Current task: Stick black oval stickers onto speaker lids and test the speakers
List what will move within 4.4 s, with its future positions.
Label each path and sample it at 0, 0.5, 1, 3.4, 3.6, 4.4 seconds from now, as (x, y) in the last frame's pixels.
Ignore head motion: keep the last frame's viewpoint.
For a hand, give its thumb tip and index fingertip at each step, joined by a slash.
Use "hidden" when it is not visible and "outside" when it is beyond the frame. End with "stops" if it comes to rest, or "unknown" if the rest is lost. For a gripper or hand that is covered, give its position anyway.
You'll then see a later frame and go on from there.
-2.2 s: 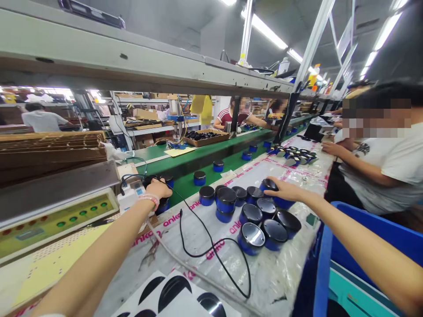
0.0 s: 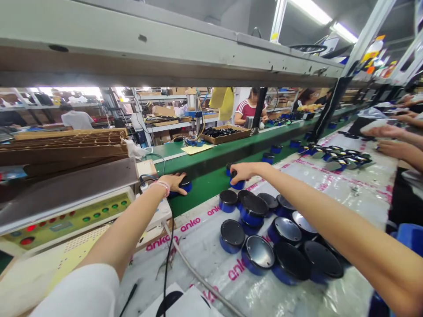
black charging cable: (168, 255) (168, 255) (168, 255) (222, 310) (223, 309) (228, 305)
blue speaker with black lid: (184, 184) (221, 200) (228, 208) hidden hidden hidden
blue speaker with black lid: (237, 180) (240, 192) hidden hidden hidden hidden
left hand: (185, 188)/(185, 180) (224, 200)/(222, 190) (232, 211)/(231, 196) unknown
right hand: (229, 180)/(229, 177) (235, 197)/(233, 191) unknown

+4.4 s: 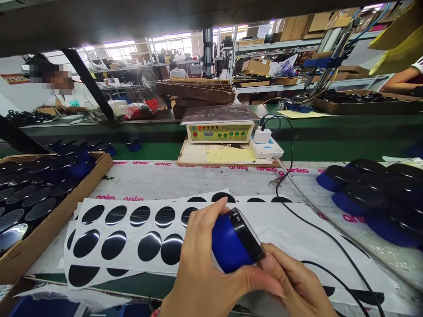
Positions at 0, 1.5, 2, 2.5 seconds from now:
black charging cable: (327, 236) (327, 235) (326, 232) (323, 248)
blue speaker with black lid: (236, 241) (246, 249) (244, 244) (207, 168)
left hand: (279, 275)/(225, 202) (250, 272)/(287, 282) (249, 265)/(258, 245) (220, 167)/(219, 151)
right hand: (258, 251)/(260, 280) (264, 271)/(250, 250) (267, 262)/(255, 260) outside

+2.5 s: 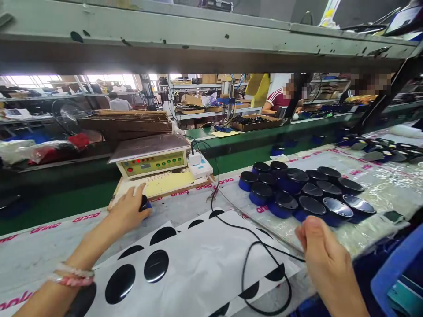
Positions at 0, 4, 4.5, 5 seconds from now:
black charging cable: (254, 242) (248, 240) (237, 263) (203, 244)
blue speaker with black lid: hidden (256, 192) (232, 224) (125, 305)
left hand: (154, 201)/(153, 183) (162, 207)/(165, 199) unknown
right hand: (295, 214)/(294, 231) (259, 194)/(266, 205) (229, 220)/(252, 222) (163, 303)/(148, 289)

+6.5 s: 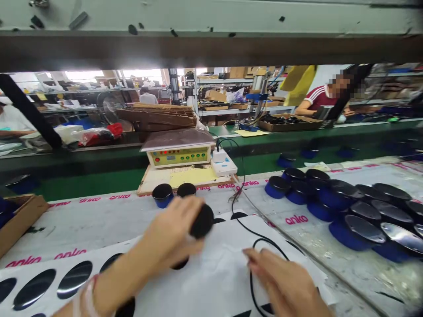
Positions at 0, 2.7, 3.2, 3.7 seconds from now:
black charging cable: hidden (289, 250) (292, 244) (235, 247)
blue speaker with black lid: (197, 220) (206, 192) stops
blue speaker with black lid: (277, 188) (154, 208) (148, 214) (148, 214)
blue speaker with black lid: hidden hidden (295, 193) (169, 294)
left hand: (205, 237)/(210, 203) (159, 211)/(154, 194) (170, 240)/(163, 212) (150, 255)/(187, 245)

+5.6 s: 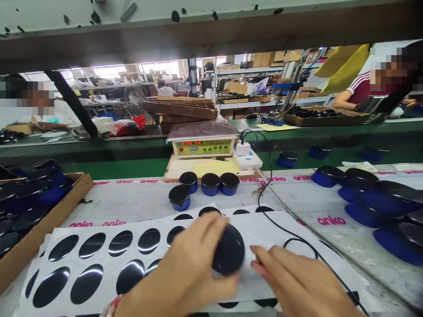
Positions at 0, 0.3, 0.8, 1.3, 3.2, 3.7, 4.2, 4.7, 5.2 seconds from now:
black charging cable: (294, 237) (300, 239) (286, 225) (261, 219) hidden (285, 230) (297, 279) (309, 226) (320, 271)
blue speaker with black lid: (225, 249) (199, 197) stops
blue speaker with black lid: hidden (287, 159) (245, 223) (197, 254) (226, 258) (215, 208) (221, 197) stops
white sheet of black oval stickers: (185, 260) (185, 260) (185, 260) (185, 260) (185, 260) (185, 260) (209, 255) (201, 265) (199, 268)
left hand: (219, 254)/(223, 217) (207, 200)/(204, 183) (206, 230)/(214, 201) (178, 219)/(203, 223) (220, 275)/(246, 290) (228, 220)/(229, 191) (215, 231)/(210, 230) (199, 239)/(192, 221) (193, 212)/(187, 193)
right hand: (271, 273)/(258, 259) (291, 154)/(299, 158) (245, 211)/(256, 196) (235, 247)/(230, 258) unknown

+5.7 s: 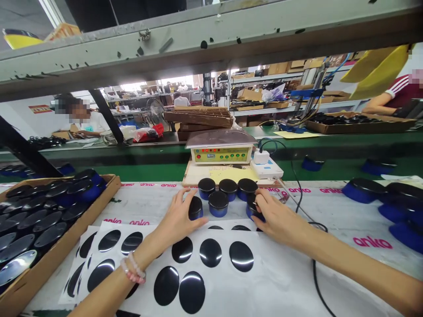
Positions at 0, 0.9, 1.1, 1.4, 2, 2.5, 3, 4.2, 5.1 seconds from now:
black charging cable: (315, 269) (277, 257) (276, 262) (279, 257) (270, 253) (268, 262) (271, 256) (321, 231) (298, 213)
blue speaker with black lid: (206, 188) (206, 188) (206, 188) (206, 188) (209, 185) (232, 189) (171, 191) (157, 204) (157, 204)
blue speaker with black lid: (228, 188) (228, 195) (230, 201) (173, 184) (145, 195) stops
blue speaker with black lid: (194, 209) (185, 209) (185, 209) (185, 209) (185, 209) (185, 209) (185, 209) (223, 187) (220, 191)
blue speaker with black lid: (218, 203) (218, 203) (218, 203) (218, 203) (218, 203) (218, 203) (218, 203) (226, 207) (227, 208)
blue speaker with black lid: hidden hidden hidden hidden hidden hidden hidden (289, 163) (217, 254)
left hand: (206, 215)/(201, 191) (239, 207)/(235, 174) (238, 214)/(231, 181) (181, 193)/(172, 173) (216, 185)/(212, 179) (235, 203)/(237, 171) (180, 199)/(173, 183) (231, 223)/(233, 195) (202, 230)/(234, 237)
right hand: (255, 211)/(255, 209) (230, 186)/(228, 183) (225, 187)/(236, 189) (233, 186)/(242, 183) (232, 191)/(236, 187) (231, 186)/(230, 176) (257, 195)/(267, 191) (287, 158)/(291, 157) (262, 250)/(255, 267)

